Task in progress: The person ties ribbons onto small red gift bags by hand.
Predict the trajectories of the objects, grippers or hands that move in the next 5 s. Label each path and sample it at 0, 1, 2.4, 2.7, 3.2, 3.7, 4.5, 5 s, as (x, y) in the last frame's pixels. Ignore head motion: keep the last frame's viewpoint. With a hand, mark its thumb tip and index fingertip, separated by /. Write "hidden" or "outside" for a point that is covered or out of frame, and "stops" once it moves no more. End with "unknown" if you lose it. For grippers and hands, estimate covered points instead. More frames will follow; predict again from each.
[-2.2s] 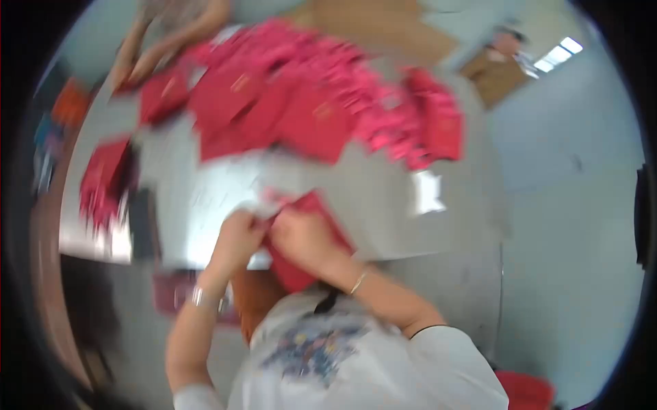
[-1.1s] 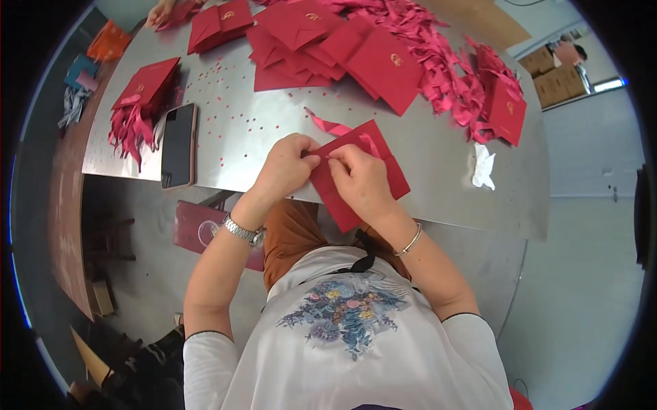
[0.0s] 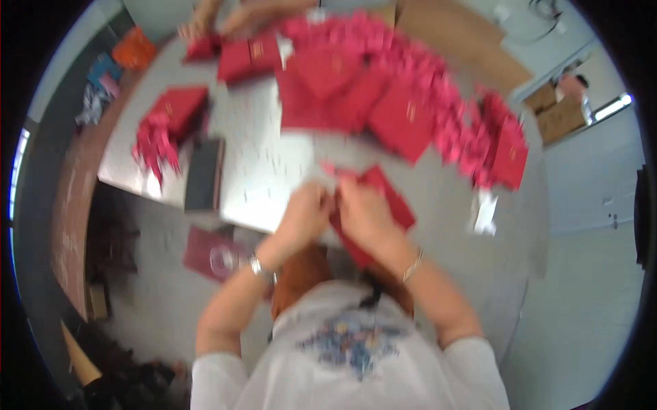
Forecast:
red gift bag with gold logo: (370, 215) (373, 207) (365, 225) (367, 223) (370, 221) (368, 229) (365, 227) (373, 208)
pink satin ribbon: (349, 176) (372, 198) (362, 214) (359, 208) (359, 202) (346, 212) (322, 190) (347, 195)
left hand: (329, 203)/(324, 202) (322, 204)/(329, 200) (316, 208)/(317, 206) (291, 182)/(292, 182) (323, 178)/(334, 163) (318, 172)/(318, 169) (304, 228)/(310, 211) (307, 246)/(296, 214)
right hand: (343, 199)/(345, 191) (349, 234)/(348, 222) (387, 212)/(380, 213) (375, 213)/(368, 214) (370, 206)/(365, 211) (386, 212)/(386, 204) (348, 226)/(347, 218) (380, 245)/(383, 221)

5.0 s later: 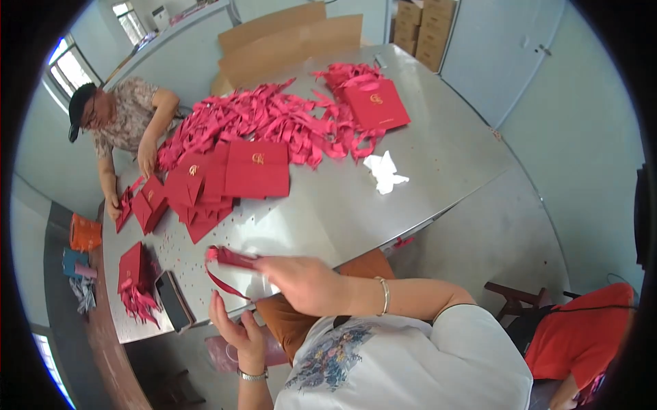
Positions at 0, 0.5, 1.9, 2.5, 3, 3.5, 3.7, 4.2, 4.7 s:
red gift bag with gold logo: (244, 262) (268, 261) (285, 265) (285, 269) (283, 271) (281, 275) (281, 277) (287, 286) (289, 283)
pink satin ribbon: (218, 269) (240, 218) (244, 223) (240, 229) (239, 232) (236, 236) (236, 240) (235, 246) (245, 253)
pink satin ribbon: hidden hidden (337, 204) (302, 202) (297, 201) (290, 206) (284, 207) (285, 217) (280, 250)
left hand: (244, 310)/(218, 296) (252, 274)/(239, 261) (267, 248)/(262, 240) (269, 249)/(265, 239) (268, 249)/(264, 240) (260, 253)/(258, 245) (257, 253)/(260, 243) (262, 264)/(262, 259) (249, 281)/(247, 272)
right hand: (272, 282)/(259, 265) (350, 164)/(340, 153) (310, 172)/(312, 167) (274, 239)/(274, 236) (271, 239)/(273, 237) (264, 241)/(264, 236) (263, 247)/(260, 241) (275, 261)/(271, 248) (285, 255)/(280, 240)

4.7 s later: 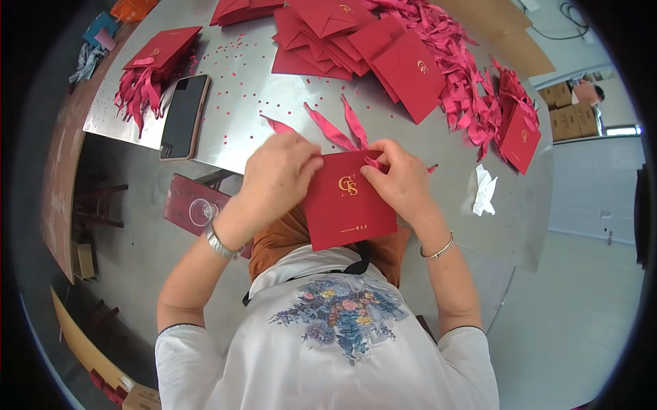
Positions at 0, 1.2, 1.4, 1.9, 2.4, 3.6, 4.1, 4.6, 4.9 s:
red gift bag with gold logo: (349, 199) (349, 203) (347, 180) (345, 182) (340, 186) (339, 177) (345, 177) (351, 166) (351, 168)
pink satin ribbon: (331, 129) (337, 145) (325, 122) (324, 124) (325, 123) (319, 120) (316, 112) stops
pink satin ribbon: (372, 162) (386, 174) (392, 166) (406, 174) (366, 156) (363, 143) (359, 142) (356, 151) (353, 159)
left hand: (310, 162)/(316, 150) (313, 173)/(309, 162) (309, 157)/(303, 154) (308, 154)/(303, 149) (308, 160)/(307, 150) (308, 144)/(307, 146) (310, 161)/(314, 158) (302, 157)/(306, 153) (303, 162)/(308, 158)
right hand: (367, 169)/(374, 151) (384, 171)/(392, 160) (402, 184)/(415, 166) (442, 251)/(453, 195) (344, 178)/(346, 179) (322, 159)/(334, 165) (318, 168)/(330, 175) (354, 192)/(349, 179) (361, 163)/(370, 155)

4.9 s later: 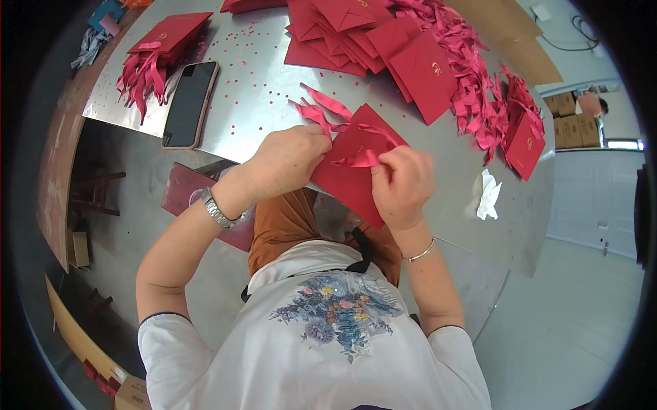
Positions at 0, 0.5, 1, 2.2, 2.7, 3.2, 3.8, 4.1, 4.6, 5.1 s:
red gift bag with gold logo: (364, 166) (356, 163) (355, 161) (381, 169) (516, 159) (526, 165) stops
pink satin ribbon: (326, 105) (319, 102) (327, 101) (383, 103) hidden hidden hidden hidden hidden hidden
pink satin ribbon: (368, 157) (344, 144) (336, 136) (378, 141) (529, 145) (539, 153) stops
red gift bag with gold logo: (425, 76) (425, 76) (425, 76) (425, 76) (425, 76) (419, 79) (351, 157) (345, 162) (344, 166) (355, 177)
pink satin ribbon: hidden hidden hidden hidden hidden hidden (443, 141) (446, 152) (459, 150) (415, 171)
pink satin ribbon: hidden hidden hidden hidden hidden hidden (475, 145) (473, 153) (453, 161) (453, 161)
left hand: (313, 156)/(318, 153) (268, 120)/(266, 118) (313, 115)/(318, 105) (342, 203)/(341, 178) (389, 118)/(376, 105) (397, 74)/(388, 45) (319, 172)/(304, 148) (304, 184)/(293, 151) (340, 138)/(342, 118) (360, 147)/(359, 135)
right hand: (372, 161)/(383, 154) (344, 173)/(370, 153) (345, 173)/(368, 153) (421, 185)/(425, 170) (520, 179)/(522, 180) (485, 132)/(493, 119) (444, 189)/(445, 173) (457, 189)/(468, 170) (473, 117)/(474, 114) (374, 162)/(389, 145)

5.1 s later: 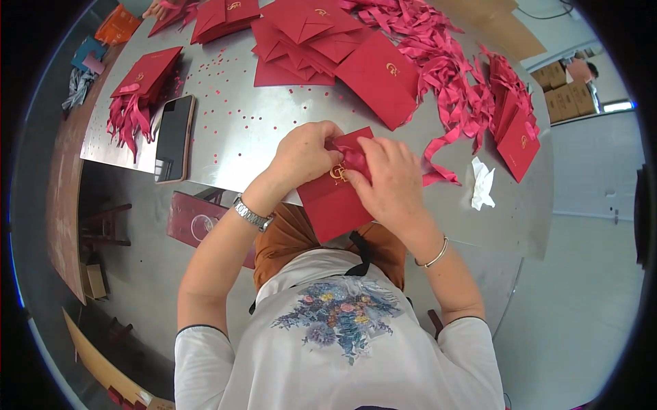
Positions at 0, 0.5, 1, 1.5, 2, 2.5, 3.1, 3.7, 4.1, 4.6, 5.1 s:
red gift bag with gold logo: (339, 187) (341, 188) (341, 190) (341, 195) (342, 195) (340, 201) (345, 191) (346, 195) (341, 201) (345, 199) (347, 199)
pink satin ribbon: (395, 172) (417, 182) (419, 186) (428, 186) (375, 184) (377, 191) (370, 196) (365, 190) (365, 194) (358, 174) (358, 163)
left hand: (339, 156)/(337, 144) (337, 152)/(339, 142) (338, 156)/(342, 143) (337, 157)/(343, 147) (335, 162)/(343, 148) (337, 166)/(344, 152) (341, 156)/(343, 144) (337, 157)/(344, 143) (336, 148)/(342, 146) (298, 143)/(302, 136) (307, 182)/(302, 170)
right hand: (353, 169)/(366, 150) (355, 151)/(361, 147) (357, 153)/(356, 153) (352, 152)/(355, 148) (350, 157)/(350, 142) (355, 163)/(351, 150) (358, 156)/(361, 152) (351, 147)/(354, 140) (350, 158)/(355, 149) (353, 167)/(351, 148) (363, 168)/(351, 143)

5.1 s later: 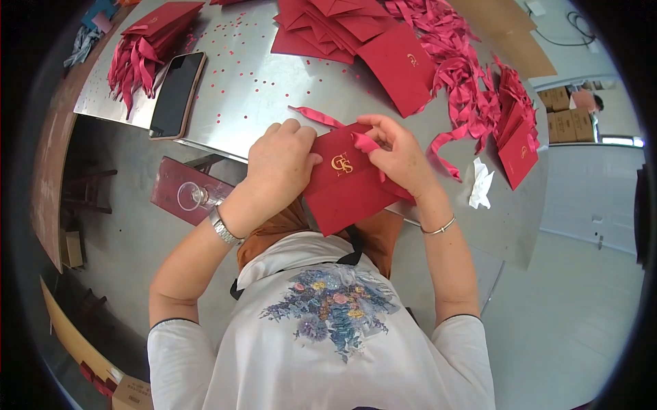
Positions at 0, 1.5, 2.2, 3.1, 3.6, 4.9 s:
red gift bag with gold logo: (349, 178) (334, 172) (333, 172) (337, 161) (334, 160) (353, 147)
pink satin ribbon: (365, 145) (365, 136) (363, 134) (349, 117) (346, 115) (275, 102)
left hand: (311, 156)/(307, 143) (307, 140)/(307, 127) (305, 133)/(309, 130) (302, 128)/(306, 124) (301, 128)/(308, 130) (339, 119)/(331, 109)
right hand: (369, 149)/(361, 123) (331, 160)/(336, 148) (323, 149)/(326, 147) (315, 133)/(319, 127) (308, 140)/(319, 131) (346, 181)/(365, 146)

